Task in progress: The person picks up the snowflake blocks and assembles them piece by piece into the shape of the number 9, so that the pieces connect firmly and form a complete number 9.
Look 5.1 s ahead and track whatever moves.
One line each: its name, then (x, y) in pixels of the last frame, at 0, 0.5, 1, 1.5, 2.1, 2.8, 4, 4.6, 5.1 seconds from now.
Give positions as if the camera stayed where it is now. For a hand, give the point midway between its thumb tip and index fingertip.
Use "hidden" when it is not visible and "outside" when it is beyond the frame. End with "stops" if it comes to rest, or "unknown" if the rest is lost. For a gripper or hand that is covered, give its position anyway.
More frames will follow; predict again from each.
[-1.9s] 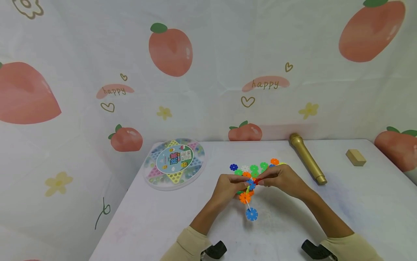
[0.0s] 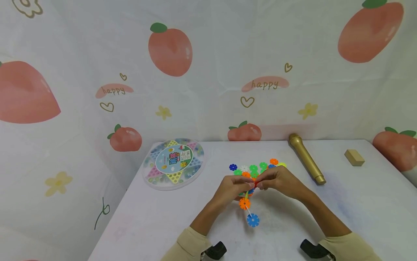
multicolored snowflake block chain: (245, 203) (243, 204) (237, 199) (235, 197) (237, 198) (237, 198) (238, 200) stops
red snowflake block: (255, 183) (252, 184) (247, 179) (246, 177) (246, 178) (247, 179) (249, 181) stops
yellow snowflake block: hidden (266, 181) (266, 181) (266, 181) (267, 181) (271, 179) (257, 179) (256, 181) (255, 182)
left hand: (253, 184) (252, 186) (246, 182) (245, 181) (245, 181) (246, 182) (248, 184) stops
right hand: (256, 186) (255, 186) (264, 180) (266, 181) (265, 184) (270, 183) (256, 177) (255, 179) (254, 181)

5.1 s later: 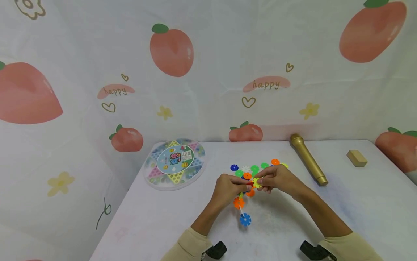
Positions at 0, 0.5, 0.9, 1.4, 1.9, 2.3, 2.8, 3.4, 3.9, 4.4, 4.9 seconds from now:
multicolored snowflake block chain: (239, 203) (239, 203) (239, 203) (240, 204) (244, 204) (249, 207) stops
red snowflake block: (250, 183) (250, 183) (250, 184) (250, 184) (249, 182) (249, 184) (248, 187) (247, 191) stops
right hand: (255, 181) (256, 181) (255, 182) (255, 182) (255, 179) (254, 180) (250, 185) (264, 175) (276, 164) (279, 164) (278, 170)

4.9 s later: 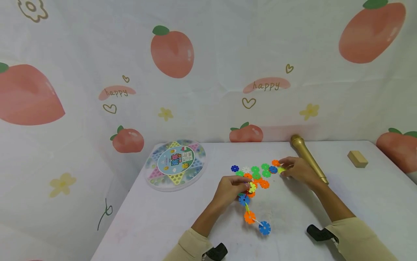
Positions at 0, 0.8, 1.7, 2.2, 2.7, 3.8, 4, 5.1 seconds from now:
yellow snowflake block: (281, 170) (279, 174) (261, 180) (258, 182) stops
right hand: (279, 171) (278, 178) (259, 182) (257, 185) stops

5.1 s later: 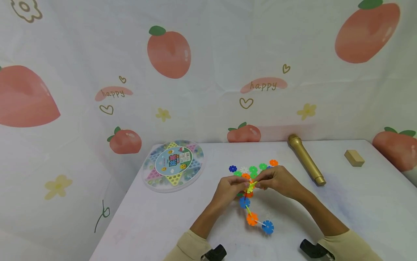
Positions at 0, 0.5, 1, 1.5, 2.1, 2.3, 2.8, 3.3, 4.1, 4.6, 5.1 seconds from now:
multicolored snowflake block chain: (249, 212) (245, 215) (247, 212) (246, 210) (245, 210) (243, 210) (242, 211) (240, 211) stops
yellow snowflake block: (251, 188) (245, 191) (240, 193) (238, 192) (240, 191) (240, 191) hidden hidden hidden hidden hidden
yellow snowflake block: (253, 183) (248, 186) (245, 182) (243, 182) (244, 182) (244, 182) (245, 183) (247, 183) (249, 185) stops
right hand: (253, 186) (250, 188) (257, 183) (259, 186) (261, 191) (263, 193) (261, 185) (258, 181) (254, 181) (253, 183) (253, 185)

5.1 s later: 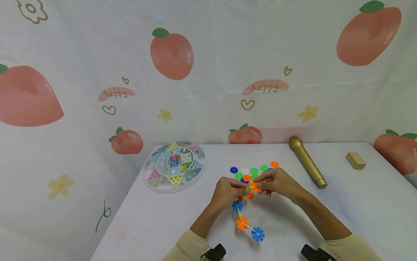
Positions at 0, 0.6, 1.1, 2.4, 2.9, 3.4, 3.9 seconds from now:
multicolored snowflake block chain: (239, 213) (240, 214) (250, 215) (249, 218) (247, 216) stops
red snowflake block: (240, 199) (240, 200) (245, 202) (245, 208) stops
orange snowflake block: (255, 187) (254, 188) (253, 185) (251, 185) (248, 181) stops
left hand: (249, 190) (250, 192) (250, 188) (247, 184) stops
right hand: (254, 186) (254, 187) (253, 183) (259, 180) (270, 166) stops

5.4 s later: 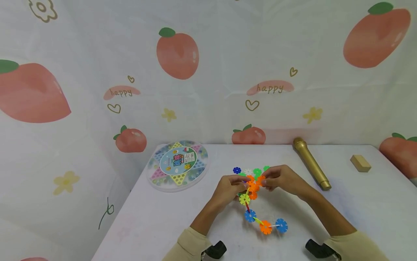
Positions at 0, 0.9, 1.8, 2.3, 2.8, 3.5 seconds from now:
multicolored snowflake block chain: (251, 217) (252, 217) (255, 220) (259, 221) (256, 224) (258, 226)
red snowflake block: (248, 208) (249, 208) (251, 211) (255, 213) (252, 216) (253, 219)
yellow snowflake block: (244, 199) (245, 200) (247, 203) (250, 205) (247, 208) (248, 211)
yellow snowflake block: (248, 191) (249, 191) (250, 195) (251, 197) (249, 200) (249, 203)
orange snowflake block: (251, 185) (253, 186) (253, 189) (253, 190) (252, 193) (252, 196)
orange snowflake block: (260, 181) (259, 184) (257, 186) (257, 186) (256, 187) (254, 189)
left hand: (249, 183) (249, 185) (250, 187) (252, 188) (255, 189) (256, 192)

